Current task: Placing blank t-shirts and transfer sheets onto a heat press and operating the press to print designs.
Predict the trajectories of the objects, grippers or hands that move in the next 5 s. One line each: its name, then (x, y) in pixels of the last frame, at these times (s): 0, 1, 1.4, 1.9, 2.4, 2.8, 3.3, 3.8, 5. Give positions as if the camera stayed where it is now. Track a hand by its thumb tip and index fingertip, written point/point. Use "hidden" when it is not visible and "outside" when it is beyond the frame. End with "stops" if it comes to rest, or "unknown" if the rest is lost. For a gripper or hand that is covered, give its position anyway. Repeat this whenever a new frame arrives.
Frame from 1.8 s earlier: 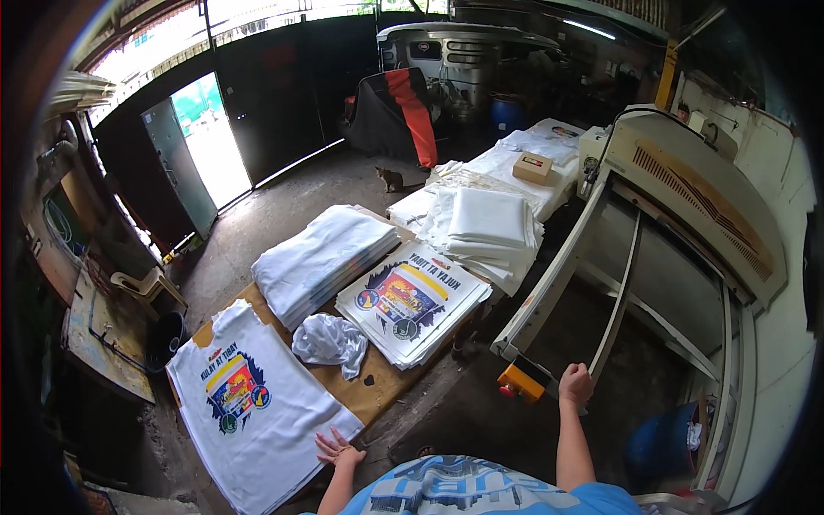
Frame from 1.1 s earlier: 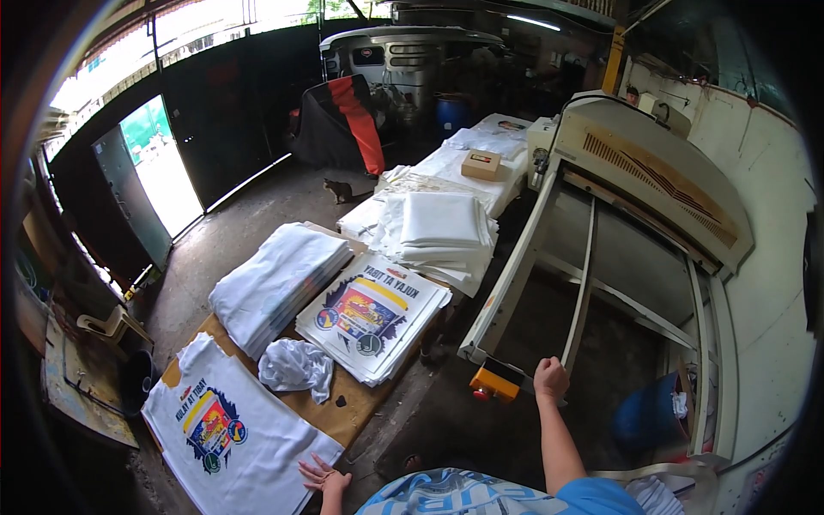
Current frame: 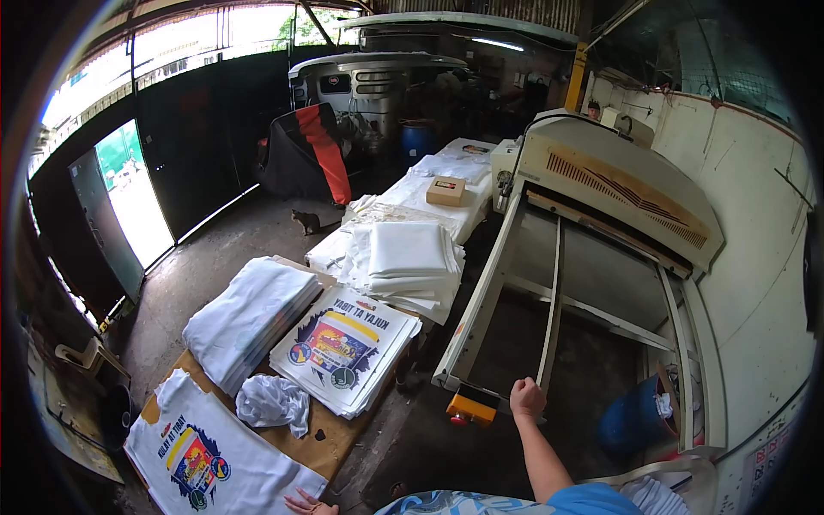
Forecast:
white t-shirt with colorful print: hidden (587, 226) (587, 226) (587, 226) (587, 226) (587, 226) (587, 226) (609, 302) (561, 356)
left hand: (340, 506)/(298, 489) (332, 499)/(298, 487) (331, 495)/(295, 484) (329, 495)/(297, 484) (369, 439)/(365, 441) (453, 377)/(447, 376) (483, 320)/(479, 317) (486, 316)/(483, 314) (546, 464)/(545, 452)
right hand: (524, 380)/(524, 387) (522, 376)/(522, 383) (525, 381)/(524, 385) (450, 501)/(444, 499) (521, 513)/(520, 510) outside outside outside (654, 379)/(656, 382)

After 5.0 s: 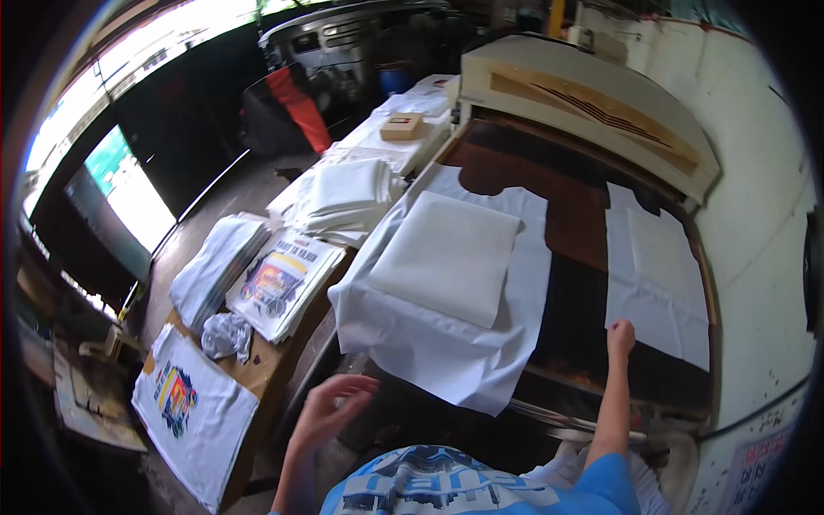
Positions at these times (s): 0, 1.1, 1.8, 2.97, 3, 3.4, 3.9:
white t-shirt with colorful print: (657, 277) (602, 331) stops
white transfer sheet: (447, 257) (447, 257) (447, 257) (372, 279) (364, 283) (320, 313) (274, 324)
white transfer sheet: (662, 255) (662, 255) (662, 255) (662, 255) (662, 255) (662, 255) (605, 313)
left hand: (368, 399)/(374, 386) outside (365, 399)/(380, 400) (296, 313)/(298, 316) (289, 322)/(290, 325) (260, 363)/(260, 366) (225, 365)/(226, 366)
right hand: (613, 325)/(616, 328) (535, 394)/(538, 398) (414, 454)/(421, 446) (502, 417)/(509, 416) (510, 404)/(518, 402) (546, 343)/(558, 340) (559, 340)/(563, 339)

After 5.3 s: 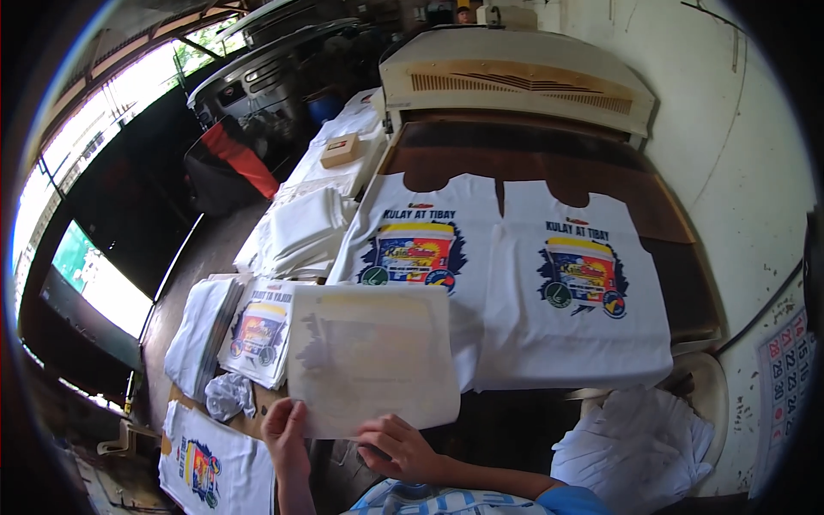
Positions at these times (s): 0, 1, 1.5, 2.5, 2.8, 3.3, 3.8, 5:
white t-shirt with colorful print: (420, 264) (420, 264) (420, 264) (420, 264) (420, 264) (441, 280) (435, 278) (169, 336)
white transfer sheet: (371, 360) (206, 353) (219, 322) (296, 223) stops
white transfer sheet: (375, 357) (208, 350) (221, 319) (296, 221) stops
left hand: (296, 405)/(297, 404) (201, 396)/(203, 393) (224, 395)/(230, 394) unknown
right hand: (362, 450)/(362, 436) (241, 350)/(244, 350) (232, 316)/(236, 311) (302, 250)/(305, 257) (279, 297)/(282, 299) (472, 364)/(486, 370) (466, 381)/(463, 389) (267, 318)/(274, 305)

